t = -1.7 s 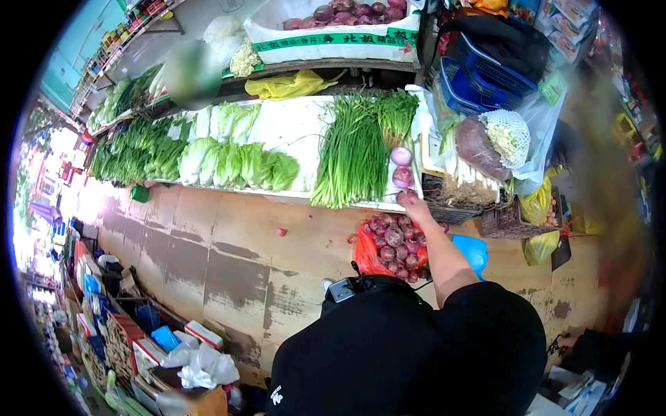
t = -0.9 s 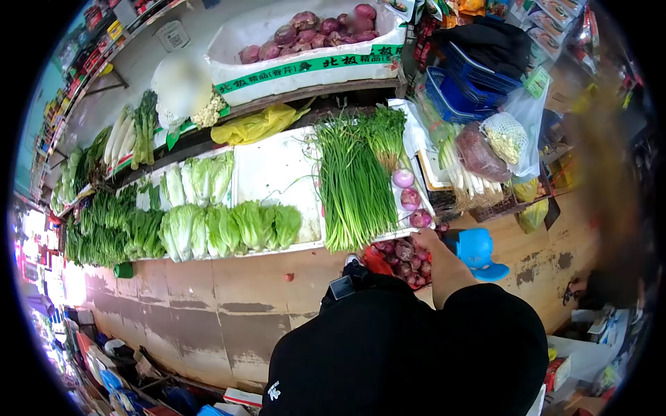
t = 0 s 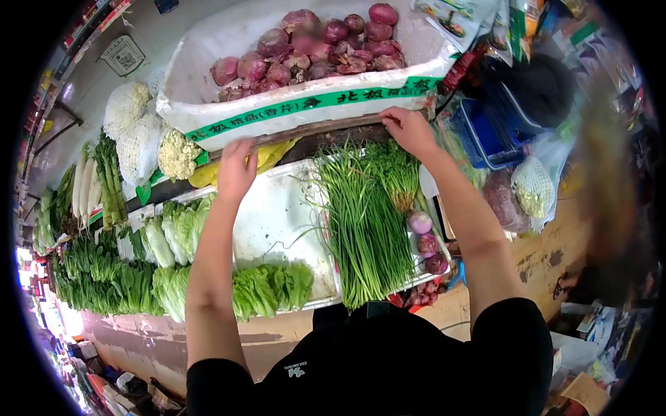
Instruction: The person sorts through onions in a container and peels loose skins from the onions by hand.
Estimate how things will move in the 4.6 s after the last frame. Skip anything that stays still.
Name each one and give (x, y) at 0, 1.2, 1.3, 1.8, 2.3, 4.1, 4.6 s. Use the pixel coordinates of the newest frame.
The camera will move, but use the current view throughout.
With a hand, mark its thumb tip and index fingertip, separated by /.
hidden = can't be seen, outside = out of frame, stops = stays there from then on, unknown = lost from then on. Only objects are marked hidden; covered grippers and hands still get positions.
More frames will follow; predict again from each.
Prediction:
smooth pink-red onion: (383, 15) (383, 15) (383, 15) (383, 15) hidden (378, 13) (414, 85)
round pinkish onion: hidden (276, 76) (276, 76) (275, 76) (298, 76) stops
left hand: (254, 152)/(254, 140) (246, 88)/(246, 89) (246, 88)/(246, 89) (246, 88)/(245, 90) (267, 92)/(255, 89) (278, 70)/(269, 73) unknown
right hand: (386, 120)/(383, 115) (277, 74)/(269, 67) (279, 79)/(267, 68) (282, 82)/(279, 66) (328, 101)/(334, 83) (372, 19)/(387, 1) unknown

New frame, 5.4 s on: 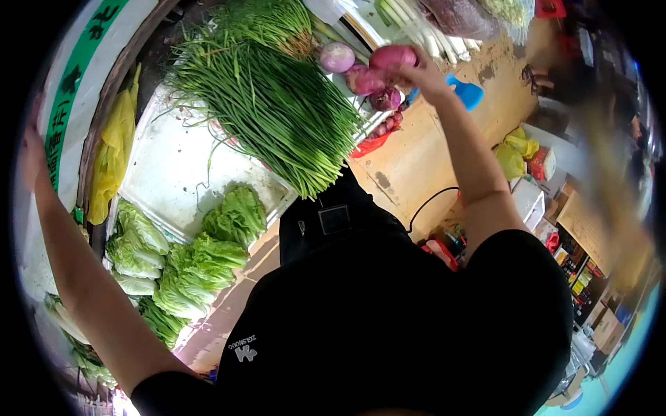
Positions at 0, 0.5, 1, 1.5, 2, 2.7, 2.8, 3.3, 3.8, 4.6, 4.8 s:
smooth pink-red onion: (393, 59) (375, 111) (403, 99) (416, 75) (392, 19) hidden hidden hidden hidden (390, 25) (390, 25)
right hand: (391, 65)/(397, 45) (371, 110)/(382, 97) (421, 97)/(407, 92) (417, 75)/(420, 68) (381, 25)/(403, 10) unknown

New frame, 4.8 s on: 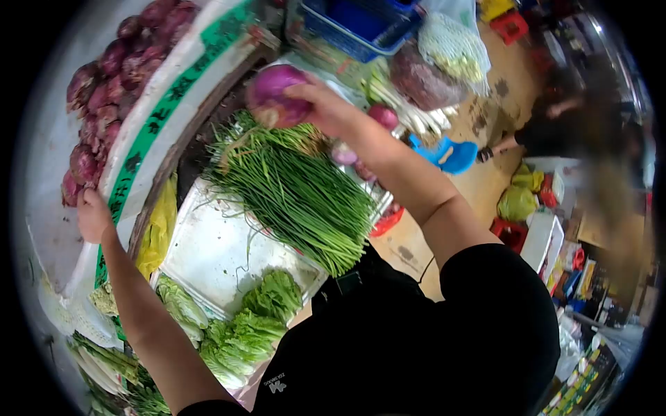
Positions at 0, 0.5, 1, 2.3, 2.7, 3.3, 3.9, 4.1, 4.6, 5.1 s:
bright purple onion: (279, 97) (356, 86) hidden hidden (355, 95) stops
large flaky red onion: hidden hidden hidden (70, 90) (169, 60) (323, 69) hidden hidden hidden hidden
dark purple onion with torn skin: (141, 53) (141, 53) (141, 53) (141, 53) (141, 53) (141, 53) (141, 53) (141, 53) (139, 69) (115, 64)
right hand: (287, 89)/(281, 73) (352, 101)/(366, 75) (309, 74)/(297, 65) (68, 111)/(71, 79) unknown

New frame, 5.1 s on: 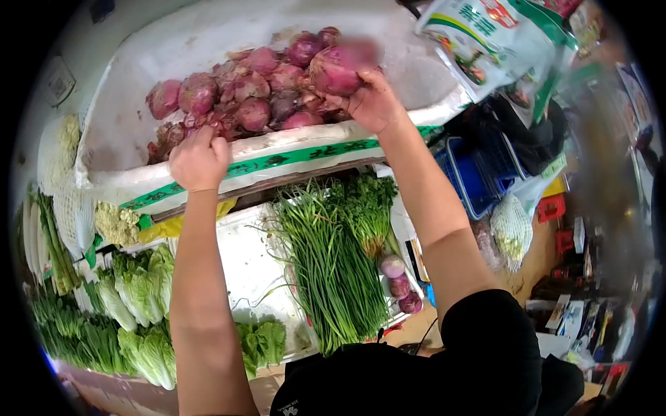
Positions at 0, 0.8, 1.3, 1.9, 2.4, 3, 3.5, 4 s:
dark purple onion with torn skin: (336, 72) (446, 243) (425, 278) (452, 242) hidden hidden hidden hidden
left hand: (212, 137)/(213, 135) (206, 127)/(195, 118) (196, 125)/(184, 112) (193, 126)/(182, 115) (209, 133)/(205, 130) (212, 136)/(213, 135) stops
right hand: (359, 68)/(336, 59) (424, 256)/(464, 228) (414, 284)/(436, 271) (440, 245)/(457, 249) (435, 165)/(449, 155) (321, 100)/(311, 89) (338, 82)/(337, 69) (263, 128)/(242, 100)

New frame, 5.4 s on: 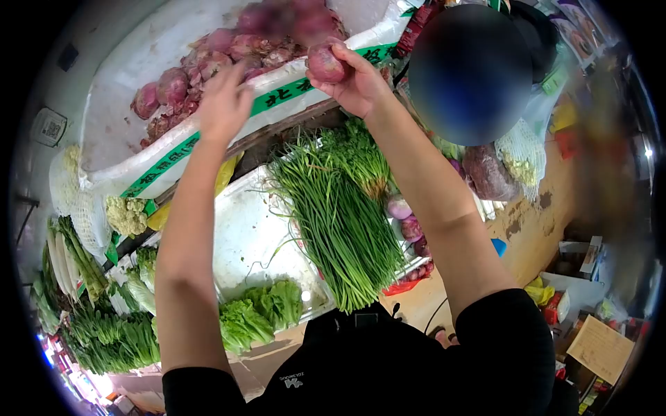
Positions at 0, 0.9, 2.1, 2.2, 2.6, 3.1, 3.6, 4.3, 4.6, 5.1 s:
round pinkish onion: (328, 62) (421, 164) hidden hidden hidden hidden (437, 143) stops
glossy red onion: (256, 19) (256, 19) (256, 19) (256, 19) (248, 17) (242, 3) (383, 167) (441, 228) (434, 240) (419, 221)
left hand: (244, 87)/(238, 63) (230, 70)/(213, 69) (211, 79)/(210, 83) (208, 79)/(209, 82) (207, 79)/(208, 80) (207, 78)/(209, 80) (209, 79)/(200, 75) (202, 77)/(192, 76) (196, 78)/(186, 76) (196, 77)/(186, 75)
right hand: (338, 47)/(323, 45) (419, 160)/(427, 159) (264, 27)/(259, 10) (253, 31)/(247, 9) (241, 34)/(245, 5) outside (402, 160)/(387, 151) (444, 225)/(453, 225) (435, 237)/(445, 236) (415, 226)/(433, 215)

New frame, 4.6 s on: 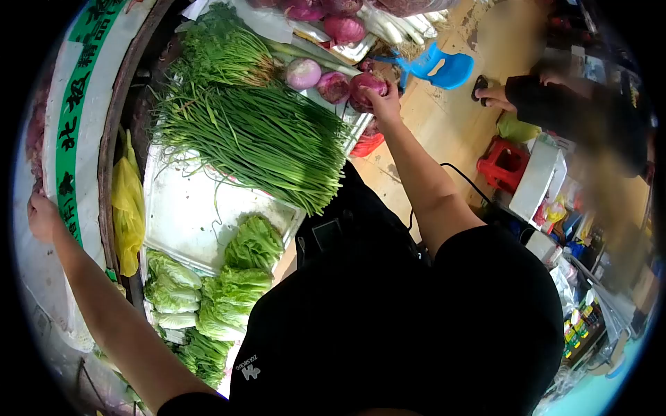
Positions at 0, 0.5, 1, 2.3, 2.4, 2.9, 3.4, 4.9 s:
glossy red onion: (367, 90) (332, 80) (346, 117) (394, 130) (395, 127) (394, 113) (387, 128) (415, 105)
left hand: (35, 194)/(34, 197) (35, 194)/(33, 196) (31, 198)/(37, 194) (32, 213)/(30, 218) (34, 214)/(31, 218) (33, 209)/(34, 214) (38, 194)/(34, 204) (40, 207)/(33, 208)
right hand: (362, 89)/(379, 79) (326, 91)/(345, 64) (344, 131)/(348, 100) (387, 135)/(403, 126) (388, 131)/(404, 122) (386, 114)/(407, 111) (379, 126)/(396, 128) (403, 114)/(404, 111)

